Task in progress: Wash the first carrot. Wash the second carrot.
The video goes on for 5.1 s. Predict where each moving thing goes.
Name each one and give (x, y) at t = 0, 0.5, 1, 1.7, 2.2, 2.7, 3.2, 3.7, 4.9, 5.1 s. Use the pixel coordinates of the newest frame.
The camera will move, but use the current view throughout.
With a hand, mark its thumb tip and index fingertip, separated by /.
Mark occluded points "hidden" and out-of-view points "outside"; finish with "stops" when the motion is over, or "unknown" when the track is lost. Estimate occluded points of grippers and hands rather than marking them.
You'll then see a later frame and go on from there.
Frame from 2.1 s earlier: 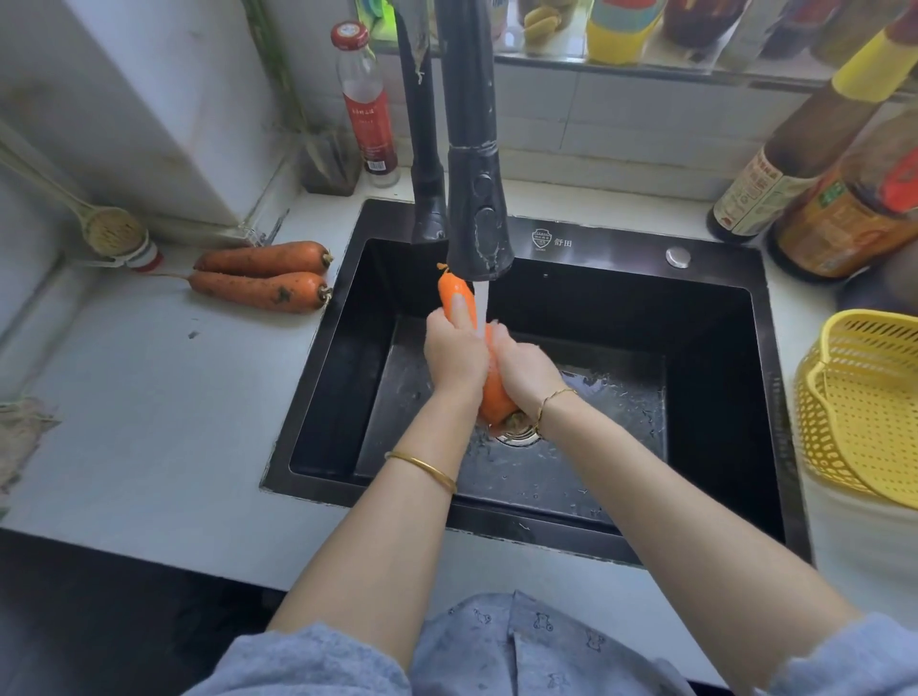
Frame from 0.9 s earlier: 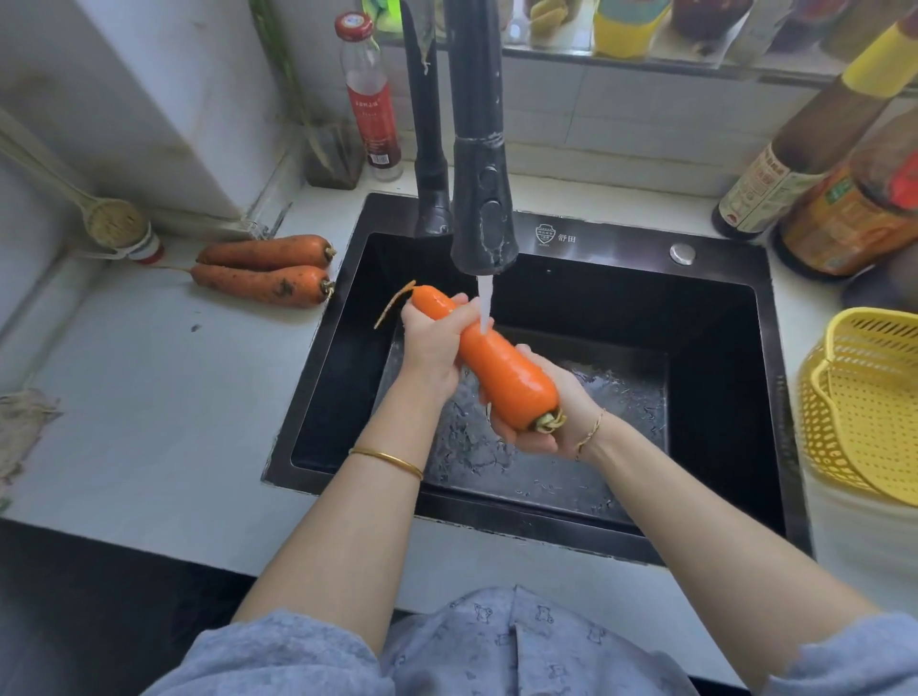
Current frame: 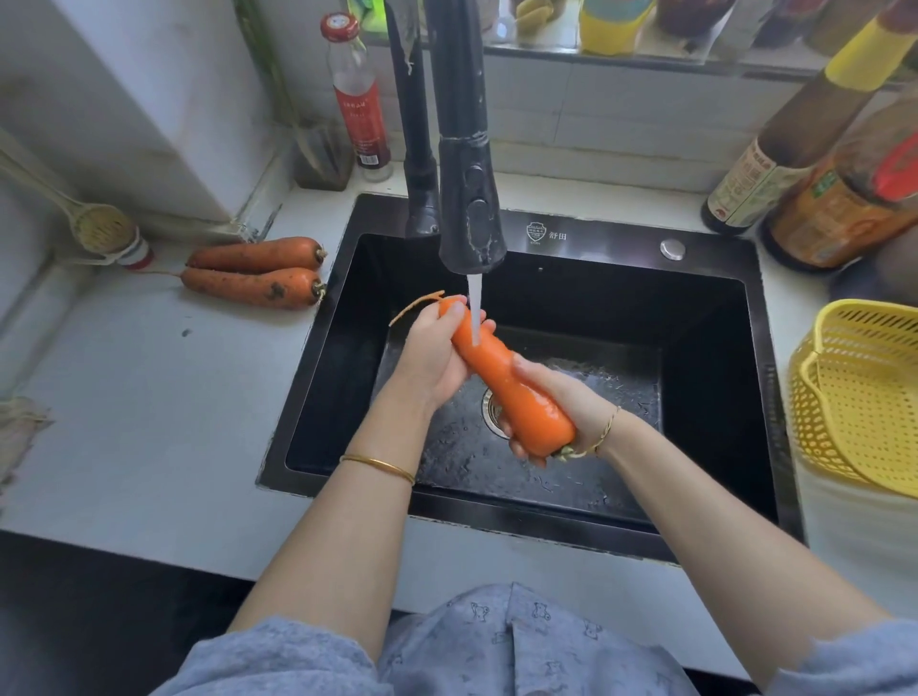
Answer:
long orange carrot: (503, 377) (502, 389) (500, 408) (337, 485) (287, 504) stops
orange carrot with a dark blemish: (255, 287) (255, 287) (255, 287) (255, 287) (255, 287) (255, 287) (236, 287) (241, 288) (511, 356) (510, 356)
left hand: (461, 311)/(467, 305) (446, 304)/(467, 311) (448, 320)/(458, 325) (316, 412)/(328, 399) (283, 449)/(301, 430) (279, 414)/(291, 400) (289, 295)/(289, 257) (285, 305)/(289, 280) (498, 332)/(469, 320) (503, 328)/(465, 310)
right hand: (519, 329)/(498, 333) (498, 377)/(501, 385) (479, 410)/(491, 404) (302, 503)/(350, 484) (275, 505)/(314, 515) (276, 500)/(324, 509) (406, 388)/(415, 401) (448, 389)/(449, 401) (523, 314)/(507, 345) (518, 318)/(509, 347)

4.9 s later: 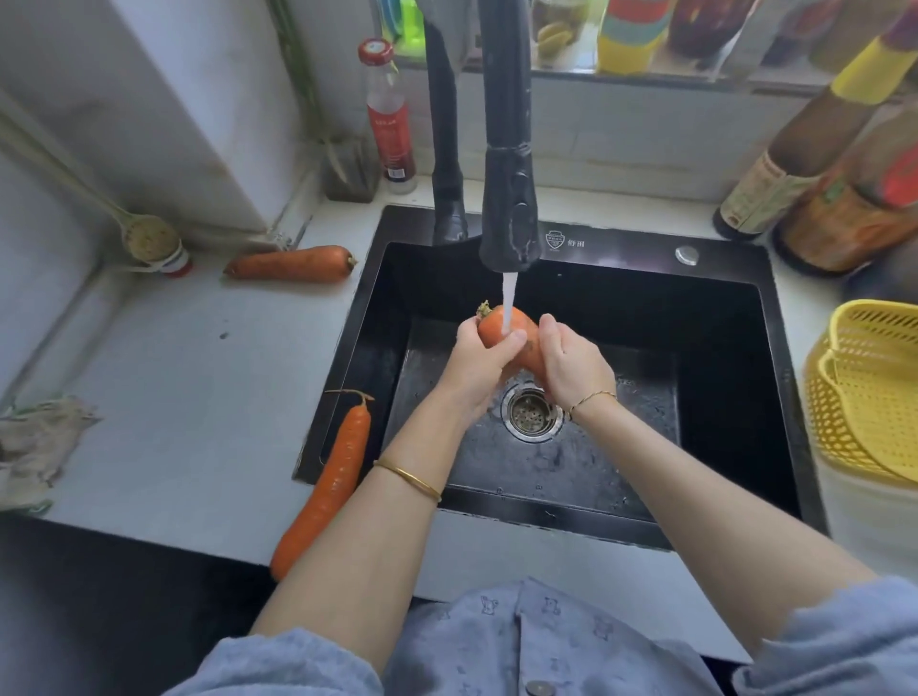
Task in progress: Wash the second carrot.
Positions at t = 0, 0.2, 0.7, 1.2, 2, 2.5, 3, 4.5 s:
orange carrot with a dark blemish: (536, 356) (536, 356) (546, 377) (544, 385) (522, 376) (526, 375) (524, 373) (504, 358)
left hand: (527, 332)/(496, 322) (530, 328)/(492, 313) (520, 346)/(503, 334) (488, 324)/(500, 342) (465, 303)/(472, 303) (472, 293)/(476, 294) (477, 294)/(479, 293) (479, 325)/(477, 324)
right hand: (550, 314)/(533, 345) (545, 319)/(535, 347) (552, 323)/(541, 365) (547, 334)/(538, 368) (491, 335)/(488, 349) (497, 333)/(495, 347) (496, 329)/(491, 341) (490, 335)/(500, 345)

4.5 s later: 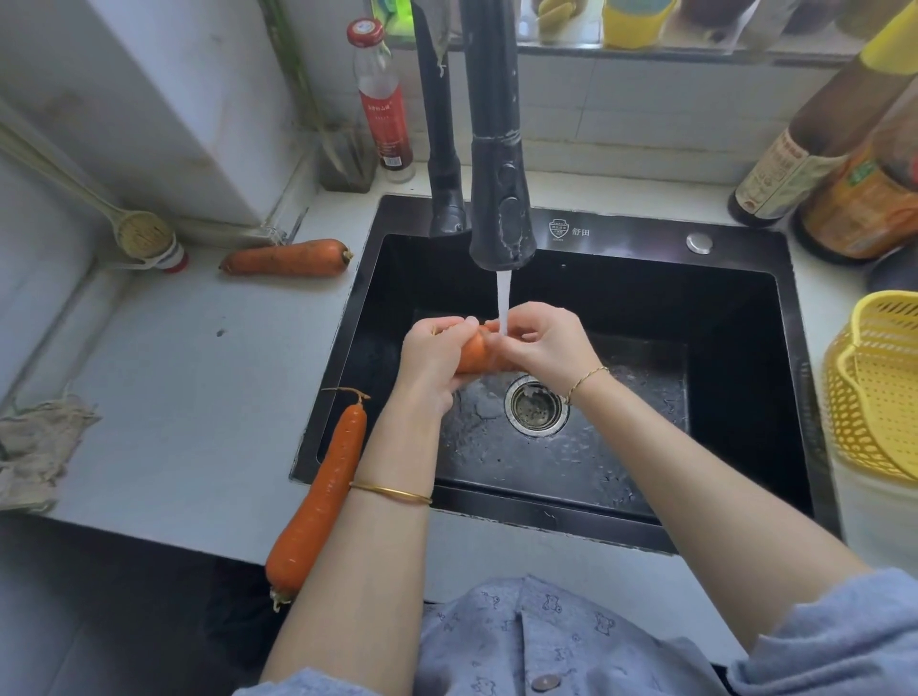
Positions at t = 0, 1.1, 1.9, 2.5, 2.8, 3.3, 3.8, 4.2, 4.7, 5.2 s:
orange carrot with a dark blemish: (502, 356) (515, 352) (518, 317) (524, 324) (486, 326) (484, 323) (510, 339) (502, 334) (500, 330) (492, 327)
left hand: (475, 322)/(473, 321) (479, 336)/(465, 331) (485, 330)/(499, 340) (505, 347)/(509, 346) (489, 354)/(488, 338) (478, 346)/(488, 340) (501, 344)/(503, 361) (487, 337)/(492, 349) (485, 331)/(485, 341) (477, 329)/(477, 336)
right hand: (487, 332)/(497, 342) (547, 323)/(550, 349) (500, 327)/(492, 323) (526, 330)/(503, 326) (482, 336)/(489, 319) (515, 325)/(519, 352) (503, 303)/(491, 330) (487, 312)/(483, 327) (488, 318)/(483, 317) (489, 327)/(482, 320)

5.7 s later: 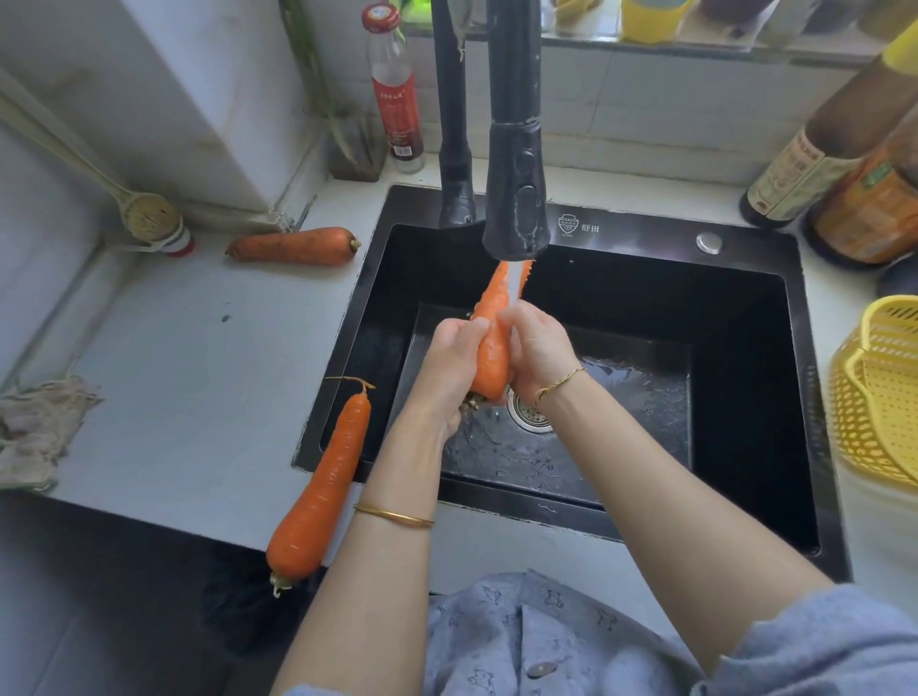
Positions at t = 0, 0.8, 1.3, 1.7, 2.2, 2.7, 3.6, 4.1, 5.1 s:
orange carrot with a dark blemish: (496, 316) (508, 322) (505, 318) (506, 318) (507, 317) (511, 312) (513, 306) (520, 303) (512, 310)
left hand: (480, 320)/(482, 328) (492, 316)/(489, 328) (476, 320)/(489, 329) (476, 318)/(486, 327) (480, 318)/(485, 324) (487, 313)/(488, 318) (491, 315)/(495, 308) (495, 319)/(504, 299) (488, 328)/(495, 304)
right hand: (497, 323)/(485, 315) (505, 305)/(492, 309) (497, 339)/(485, 328) (495, 324)/(481, 326) (493, 338)/(483, 328) (496, 329)/(484, 317) (507, 337)/(488, 314) (504, 320)/(499, 314) (495, 333)/(489, 319)

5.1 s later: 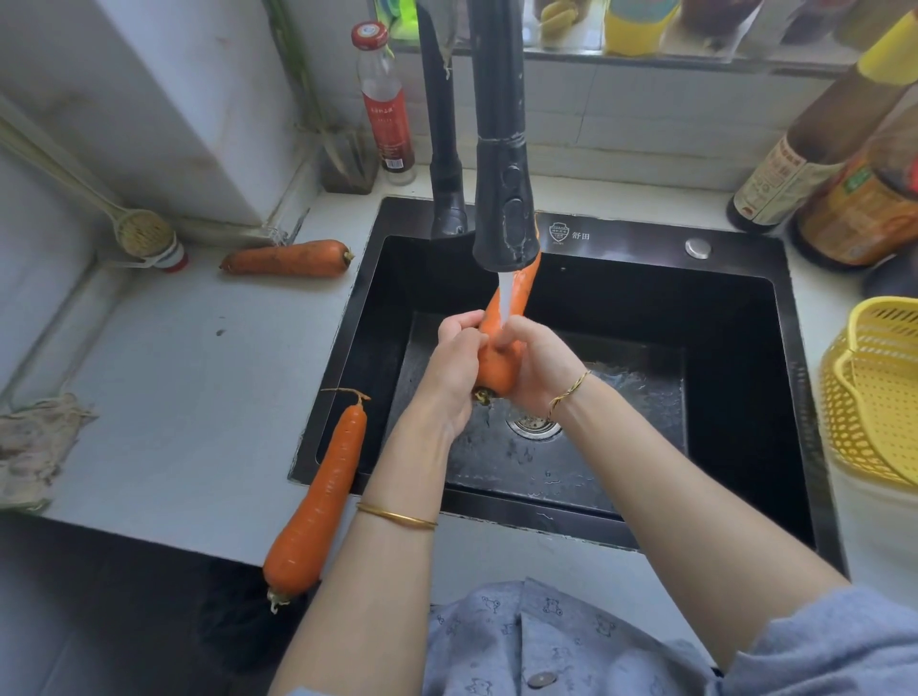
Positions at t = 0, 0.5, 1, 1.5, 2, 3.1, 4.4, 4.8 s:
orange carrot with a dark blemish: (505, 319) (499, 320) (491, 319) (491, 320) (493, 320) (491, 322) (509, 328) (519, 339)
left hand: (482, 337)/(487, 314) (479, 335)/(481, 314) (481, 326)/(495, 326) (484, 323)/(484, 322) (487, 325)/(482, 318) (483, 327)/(480, 322) (480, 307)/(492, 326) (502, 332)/(492, 313)
right hand: (488, 342)/(482, 329) (492, 345)/(477, 330) (500, 354)/(469, 337) (491, 358)/(477, 348) (496, 360)/(472, 344) (511, 364)/(476, 344) (513, 349)/(490, 315) (502, 358)/(493, 312)

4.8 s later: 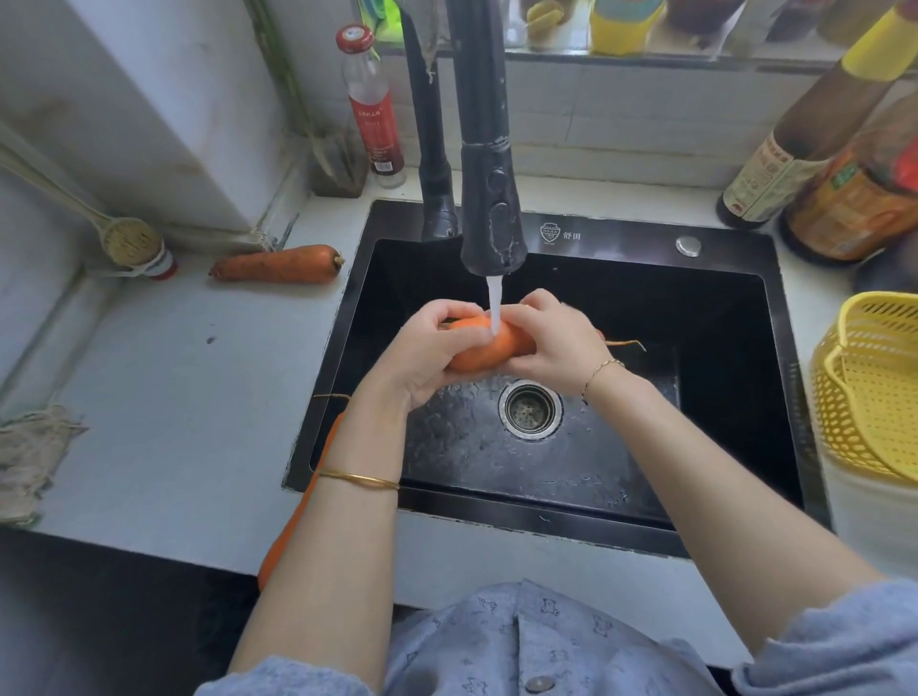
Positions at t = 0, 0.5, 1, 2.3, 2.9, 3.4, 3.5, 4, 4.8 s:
orange carrot with a dark blemish: (511, 342) (505, 351) (507, 355) (507, 353) (504, 360) (508, 358) (507, 359) (508, 373) (506, 369)
left hand: (493, 335)/(484, 316) (478, 337)/(480, 321) (480, 334)/(484, 322) (485, 332)/(485, 322) (476, 337)/(474, 332) (469, 332)/(466, 324) (468, 331)/(465, 324) (473, 338)/(464, 331) (497, 339)/(486, 331)
right hand: (495, 361)/(485, 315) (482, 327)/(479, 332) (477, 337)/(475, 335) (487, 320)/(492, 332) (484, 337)/(488, 341) (485, 337)/(474, 331) (486, 336)/(475, 333) (487, 343)/(478, 339) (511, 355)/(514, 358)

